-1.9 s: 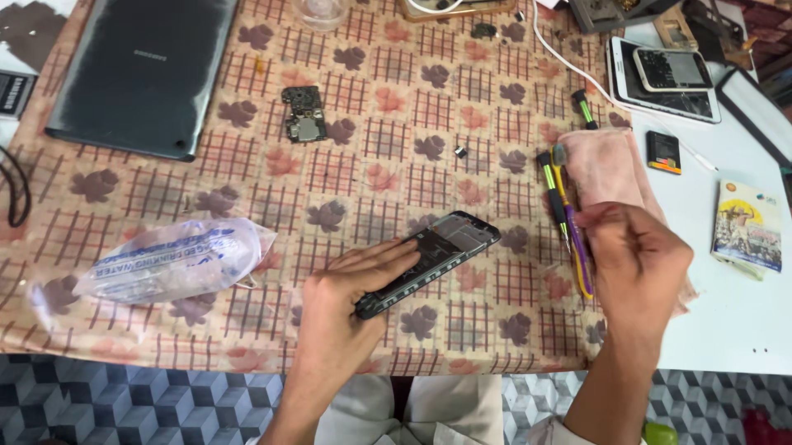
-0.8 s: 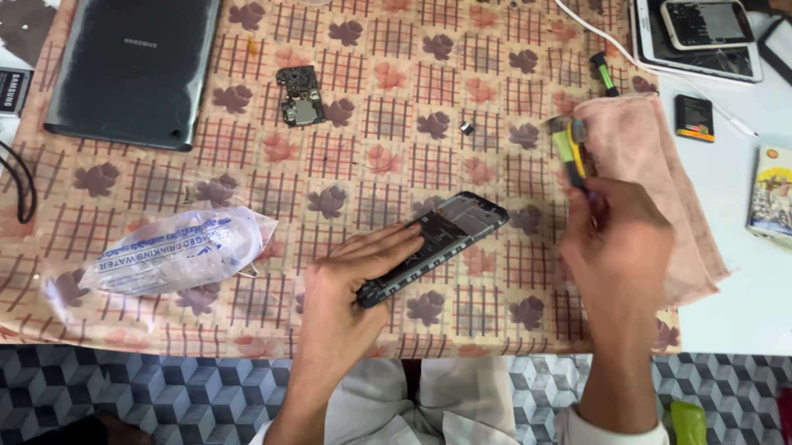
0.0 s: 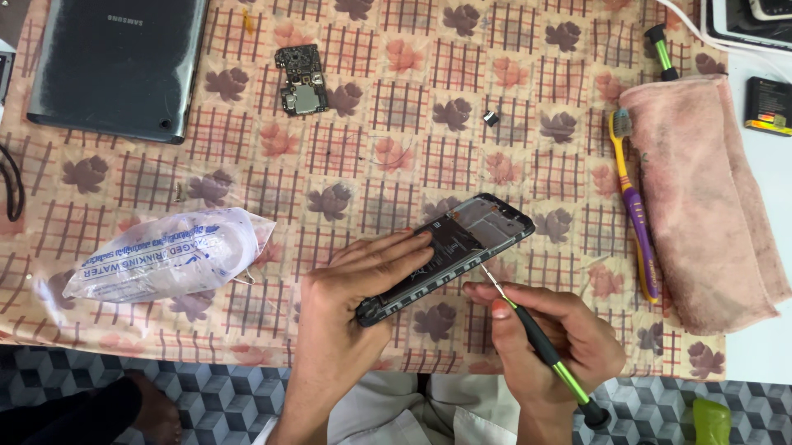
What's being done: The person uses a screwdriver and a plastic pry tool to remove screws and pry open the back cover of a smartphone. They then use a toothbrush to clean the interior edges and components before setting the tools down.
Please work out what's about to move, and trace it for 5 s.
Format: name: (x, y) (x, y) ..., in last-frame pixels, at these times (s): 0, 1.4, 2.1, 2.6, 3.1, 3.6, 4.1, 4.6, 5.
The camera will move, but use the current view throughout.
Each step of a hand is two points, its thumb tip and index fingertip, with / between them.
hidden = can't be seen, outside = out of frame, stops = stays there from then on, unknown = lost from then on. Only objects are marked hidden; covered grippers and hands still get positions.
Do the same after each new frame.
black and green screwdriver: (547, 350) (548, 346) (547, 346) (540, 352) (544, 349) (540, 350) (543, 349) (544, 353) (483, 382)
left hand: (384, 301)/(428, 246) (385, 303)/(426, 249) (383, 303)/(425, 249) (384, 300)/(426, 249) (387, 304)/(427, 250) (388, 301)/(428, 250) (388, 303)/(428, 250) (387, 304)/(427, 252) (401, 296)/(435, 250)
right hand: (506, 305)/(517, 293) (505, 302)/(512, 291) (503, 303)/(509, 292) (494, 308)/(499, 295) (508, 308)/(513, 295) (498, 311)/(501, 295) (500, 310)/(503, 297) (504, 310)/(507, 294) (442, 336)/(445, 317)

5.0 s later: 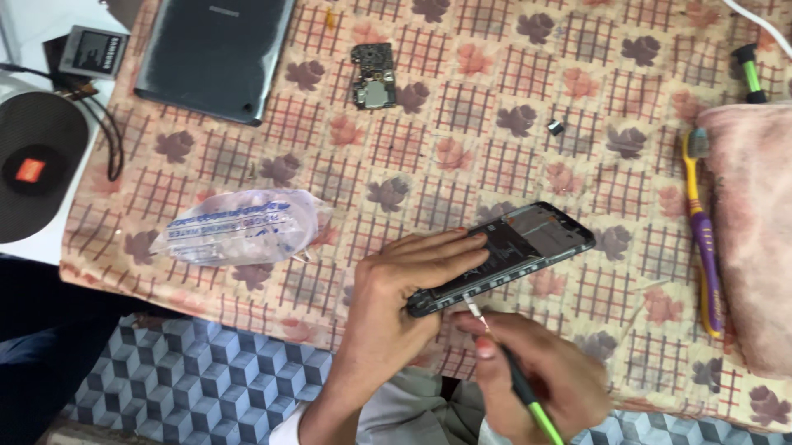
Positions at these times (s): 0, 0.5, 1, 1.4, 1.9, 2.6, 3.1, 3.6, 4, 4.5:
black and green screwdriver: (522, 386) (548, 377) (545, 375) (527, 379) (525, 375) (554, 365) (557, 371) (564, 370) (559, 368) (556, 368)
left hand: (444, 291)/(485, 249) (442, 291)/(486, 249) (438, 293)/(484, 249) (448, 294)/(485, 247) (443, 293)/(485, 246) (462, 299)/(491, 260) (471, 322)/(492, 271) (481, 323)/(493, 269) (472, 304)/(494, 269) (478, 322)/(491, 268)
right hand: (483, 335)/(487, 317) (502, 336)/(528, 332) (505, 329)/(528, 334) (483, 338)/(507, 334) (480, 325)/(497, 328) (495, 334)/(507, 327) (496, 330)/(509, 335) (503, 331)/(514, 335) (492, 328)/(508, 334) (489, 328)/(506, 334)

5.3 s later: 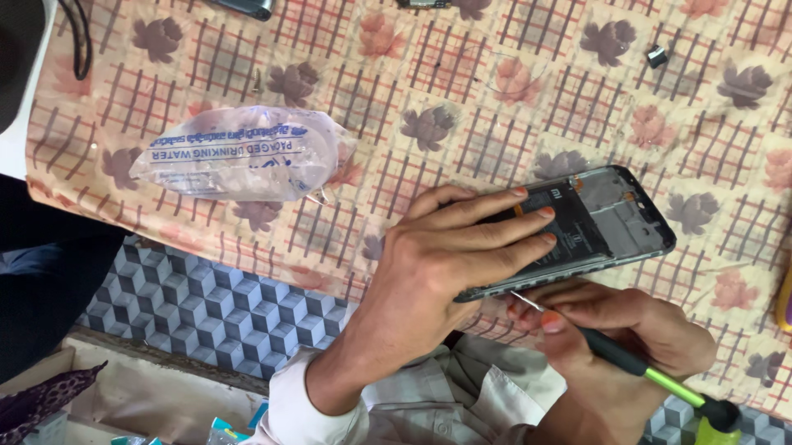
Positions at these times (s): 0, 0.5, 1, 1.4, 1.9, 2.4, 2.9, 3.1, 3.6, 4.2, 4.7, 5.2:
black and green screwdriver: (625, 358) (619, 362) (614, 359) (615, 361) (601, 361) (602, 359) (618, 357) (599, 360) (602, 361) (621, 362) (753, 263) (643, 163)
yellow and purple toothbrush: (786, 300) (786, 300) (786, 300) (786, 300) (786, 300) (786, 300) (786, 300) (786, 300) (786, 300) (786, 300) (786, 300) outside
left hand: (505, 281)/(546, 241) (498, 277)/(547, 238) (508, 279)/(547, 240) (507, 285)/(545, 242) (520, 286)/(547, 241) (517, 283)/(548, 238) (519, 281)/(552, 238) (527, 298)/(546, 244) (522, 292)/(547, 241) (499, 280)/(543, 238) (492, 259)/(542, 214) (468, 255)/(533, 204)
right hand: (545, 312)/(562, 316) (545, 316)/(562, 317) (543, 312)/(561, 316) (544, 312)/(557, 318) (528, 325)/(549, 310) (530, 323)/(550, 313) (531, 311)/(546, 308) (525, 327)/(543, 312) (520, 328)/(542, 313) (539, 316)/(555, 315) (672, 228)/(690, 238) (752, 224)/outside

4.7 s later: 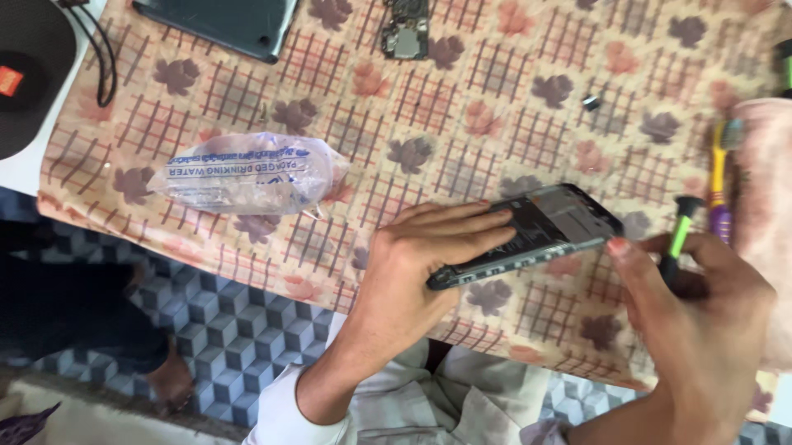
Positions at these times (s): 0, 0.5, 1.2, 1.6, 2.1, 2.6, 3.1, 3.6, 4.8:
black and green screwdriver: (671, 262) (583, 185) (583, 185) (583, 185) (583, 185) (583, 185) (583, 185) (583, 185) (597, 191)
yellow and purple toothbrush: (719, 222) (728, 231) (603, 334) (561, 319) (546, 322) (560, 331) (764, 404) (735, 376) (633, 216)
left hand: (467, 271)/(508, 229) (447, 269)/(500, 221) (454, 271)/(503, 220) (475, 276)/(506, 224) (486, 285)/(505, 229) (482, 284)/(508, 233) (468, 282)/(509, 245) (470, 276)/(506, 246) (453, 276)/(497, 232)
right hand: (618, 244)/(635, 254) (680, 239)/(736, 216) (587, 319)/(594, 290) (551, 316)/(544, 295) (531, 323)/(528, 299) (545, 329)/(543, 303) (762, 403)/(700, 391) (655, 312)/(642, 350) (588, 239)/(604, 232)

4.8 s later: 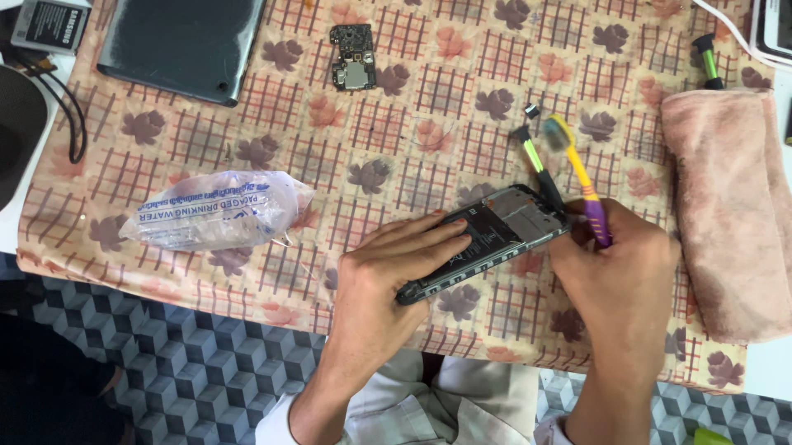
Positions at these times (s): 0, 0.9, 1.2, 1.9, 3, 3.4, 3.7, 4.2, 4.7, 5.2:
black and green screwdriver: (548, 188) (581, 323) (564, 318) (572, 320) (554, 318) (569, 314) (584, 314) (570, 312) (565, 319) (575, 315)
yellow and purple toothbrush: (593, 208) (618, 361) (597, 360) (599, 357) (575, 354) (594, 350) (611, 345) (592, 344) (581, 356) (589, 347)
left hand: (429, 284)/(463, 236) (445, 287)/(472, 247) (438, 291)/(472, 253) (442, 292)/(473, 250) stops
right hand: (554, 234)/(569, 226) (527, 303)/(543, 300) (510, 307)/(527, 296) (508, 307)/(528, 296) (500, 310)/(515, 294) (509, 301)/(524, 289) (530, 293)/(541, 292) (521, 300)/(532, 297) (516, 309)/(533, 298) (522, 298)/(533, 295)

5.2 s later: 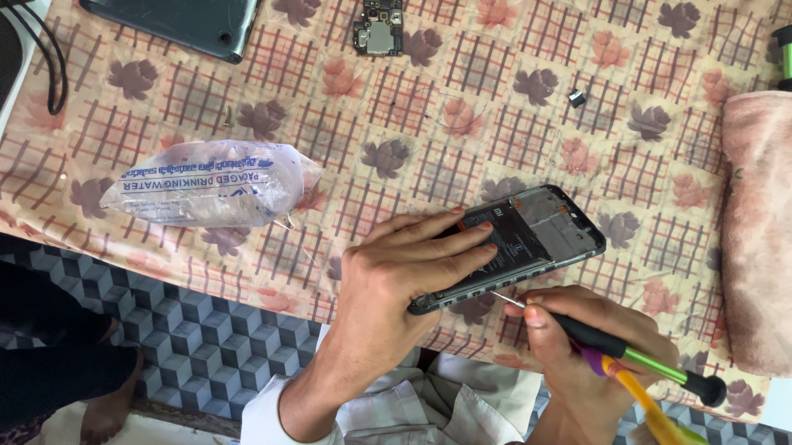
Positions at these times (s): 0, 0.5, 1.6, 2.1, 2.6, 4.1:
black and green screwdriver: (609, 345) (621, 338) (632, 340) (618, 344) (635, 342) (650, 338)
yellow and purple toothbrush: (605, 365) (627, 358) (641, 363) (613, 362) (643, 364) (669, 360)
right hand: (537, 304)/(549, 300) (543, 299)/(552, 300) (559, 299)/(569, 297) (553, 306)/(567, 297) (558, 297)/(569, 302) (584, 297)/(587, 301)

